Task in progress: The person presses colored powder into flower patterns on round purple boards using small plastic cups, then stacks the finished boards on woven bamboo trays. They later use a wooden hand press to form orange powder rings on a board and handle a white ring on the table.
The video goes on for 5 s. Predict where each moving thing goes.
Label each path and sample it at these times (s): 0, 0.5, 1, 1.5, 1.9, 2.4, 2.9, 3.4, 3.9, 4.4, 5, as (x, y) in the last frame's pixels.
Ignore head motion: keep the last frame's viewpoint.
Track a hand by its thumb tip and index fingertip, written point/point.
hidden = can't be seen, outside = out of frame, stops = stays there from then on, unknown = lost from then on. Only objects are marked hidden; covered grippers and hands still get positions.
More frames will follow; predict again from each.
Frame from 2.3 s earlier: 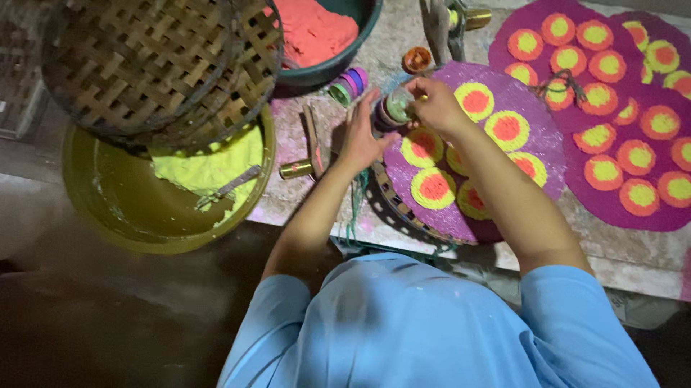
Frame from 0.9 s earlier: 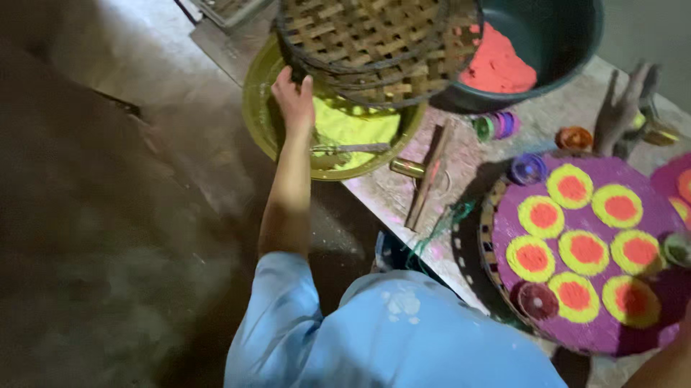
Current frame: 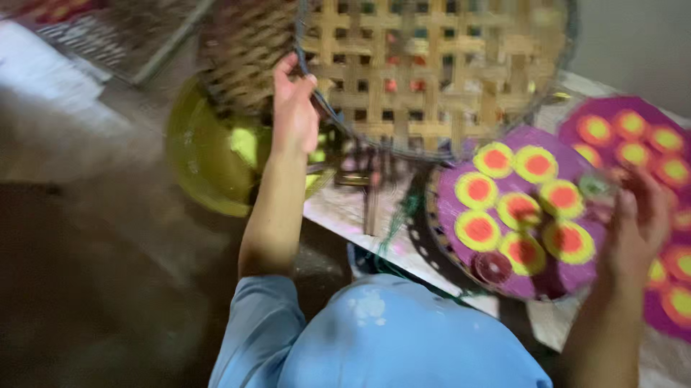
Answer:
green plastic cup: (409, 129) (409, 129) (409, 129) (409, 129) (409, 129) (409, 129) (409, 129) (409, 129) (409, 129) (416, 123) (461, 138)
woven bamboo tray: (432, 59) (528, 220) (506, 221) (503, 217) (503, 217) (503, 217) (503, 217) (503, 217) hidden hidden hidden
purple sheet with orange rings: (672, 264) (672, 264) (672, 264) outside (684, 277) outside outside (512, 208) stops
left hand: (314, 84)/(296, 59) (423, 200)/(425, 168) (403, 197)/(400, 174) (687, 264)/(673, 245) (624, 247)/(591, 233) (671, 230)/(644, 224) (675, 139)/(653, 138) (443, 179)/(430, 171) (418, 143)/(408, 123) (432, 127)/(409, 106) (471, 164)/(454, 100)
right hand: (626, 198)/(631, 178) (618, 294)/(630, 278) (596, 293)/(621, 278) outside outside outside unknown

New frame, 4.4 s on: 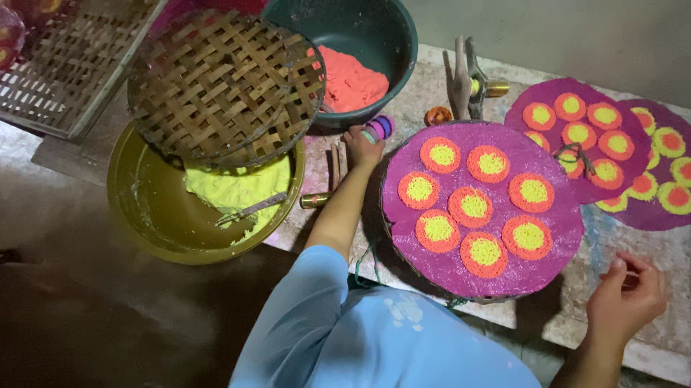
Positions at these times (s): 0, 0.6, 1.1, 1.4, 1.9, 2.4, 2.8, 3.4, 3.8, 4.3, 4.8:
green plastic cup: (369, 134) (407, 149) (474, 119) (468, 150) (449, 275) (449, 275) (449, 275) (449, 275) (449, 275) hidden hidden
bright pink plastic cup: (378, 129) (375, 133) (373, 136) (378, 137) (379, 148) (503, 245) (573, 222) (556, 208) (556, 208) hidden hidden
woven bamboo tray: (211, 84) (211, 84) (211, 84) (211, 84) (211, 84) (211, 84) (211, 84) (219, 77) (234, 61) (503, 178) (482, 202)
left hand: (386, 134)/(360, 118) (422, 172)/(394, 112) (379, 146)/(370, 124) (386, 148)/(376, 117) (390, 153)/(377, 119) (499, 275)/(501, 209) (350, 192)/(332, 162) (181, 120)/(152, 129) (148, 89)/(119, 85) (379, 167)/(380, 148) (385, 188)/(380, 173)
right hand: (619, 271)/(616, 265) (453, 173)/(455, 154) (480, 115)/(483, 110) (478, 148)/(474, 139) (459, 268)/(456, 249) (521, 230)/(518, 223) (591, 221)/(605, 214) (553, 192)/(563, 183) (553, 194)/(560, 180) (611, 239)/(593, 245) (573, 254)/(572, 267)

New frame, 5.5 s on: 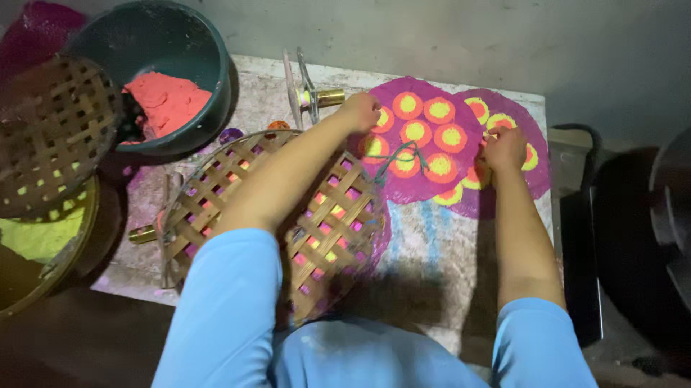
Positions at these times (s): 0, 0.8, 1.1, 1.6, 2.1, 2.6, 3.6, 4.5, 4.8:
purple plastic cup: (230, 137) (230, 137) (230, 137) (230, 137) (230, 137) (230, 137) (230, 137) (190, 162) (211, 159)
purple sheet with orange rings: (416, 134) (411, 133) (412, 131) (386, 143) (327, 169) (266, 209) (272, 215) stops
left hand: (381, 114)/(379, 110) (353, 133)/(352, 130) (365, 126)/(365, 122) unknown
right hand: (487, 132)/(489, 130) (478, 117)/(481, 119) (480, 112)/(482, 109) unknown

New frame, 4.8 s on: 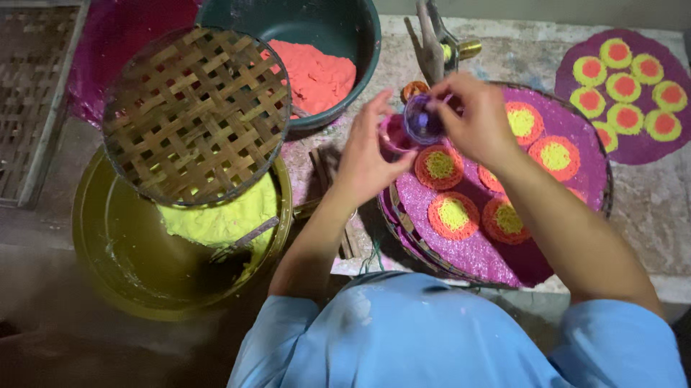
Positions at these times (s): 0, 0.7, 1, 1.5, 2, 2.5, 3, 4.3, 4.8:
translucent pink plastic cup: (396, 134) (484, 261) stops
orange plastic cup: (413, 92) (413, 92) (413, 92) (415, 75) (576, 106) (622, 157) stops
woven bamboo tray: (197, 116) (197, 116) (197, 116) (197, 116) (197, 116) (197, 116) (197, 116) (199, 109) (310, 25)
left hand: (415, 157)/(390, 90) (424, 194)/(426, 154) (398, 104)/(408, 72) (421, 93)/(422, 70) (499, 156)/(518, 93) (377, 187)/(372, 183) (370, 178)/(363, 175) (208, 169)/(197, 177) (248, 116)/(240, 99)
right hand: (435, 104)/(438, 95) (583, 151)/(588, 133) (673, 235)/(672, 225) (633, 211)/(633, 201) (585, 100)/(577, 90) (624, 173)/(617, 170) (586, 198)/(585, 188) (628, 188)/(631, 193) (640, 135)/(625, 125)

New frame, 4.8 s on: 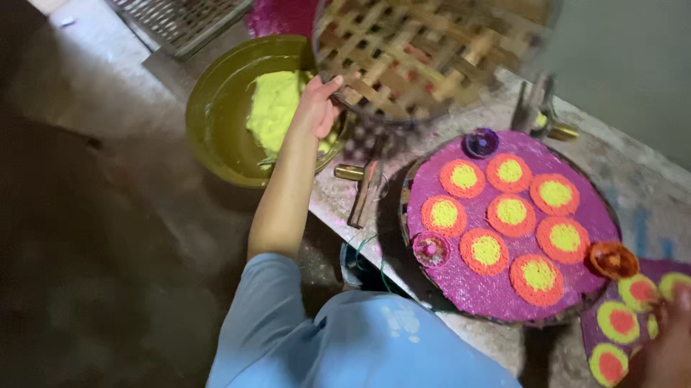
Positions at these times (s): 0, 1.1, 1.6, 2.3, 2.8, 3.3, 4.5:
woven bamboo tray: (432, 43) (493, 239) (480, 230) stops
purple sheet with nine yellow rings: (642, 321) (642, 321) (676, 359) outside (686, 225) (499, 208) (521, 224)
green carrying string: (368, 259) (368, 259) (368, 259) (368, 259) (368, 259) (368, 259) (353, 198)
green carrying string: hidden hidden (602, 262) (602, 262) hidden hidden outside
left hand: (344, 73)/(347, 61) (436, 194)/(435, 160) outside outside (683, 154)/(646, 153) (431, 167)/(430, 164) (324, 205)/(339, 200)
right hand: (676, 289)/(668, 274) (640, 366)/(633, 379) outside outside outside (658, 240)/(659, 245) outside

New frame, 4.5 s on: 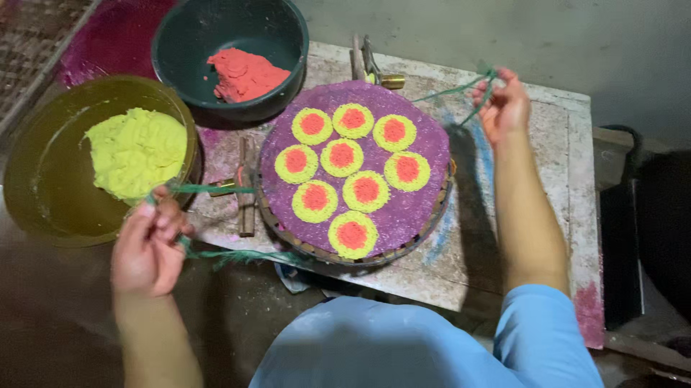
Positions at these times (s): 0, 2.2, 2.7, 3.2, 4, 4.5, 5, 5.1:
woven bamboo tray: (297, 242) (641, 260) outside outside outside outside hidden hidden
purple sheet with nine yellow rings: (342, 157) outside outside stops
green carrying string: (189, 194) hidden outside outside stops
green carrying string: (480, 84) outside outside hidden hidden (665, 260) hidden hidden
right hand: (495, 86)/(497, 65) outside outside outside outside outside unknown

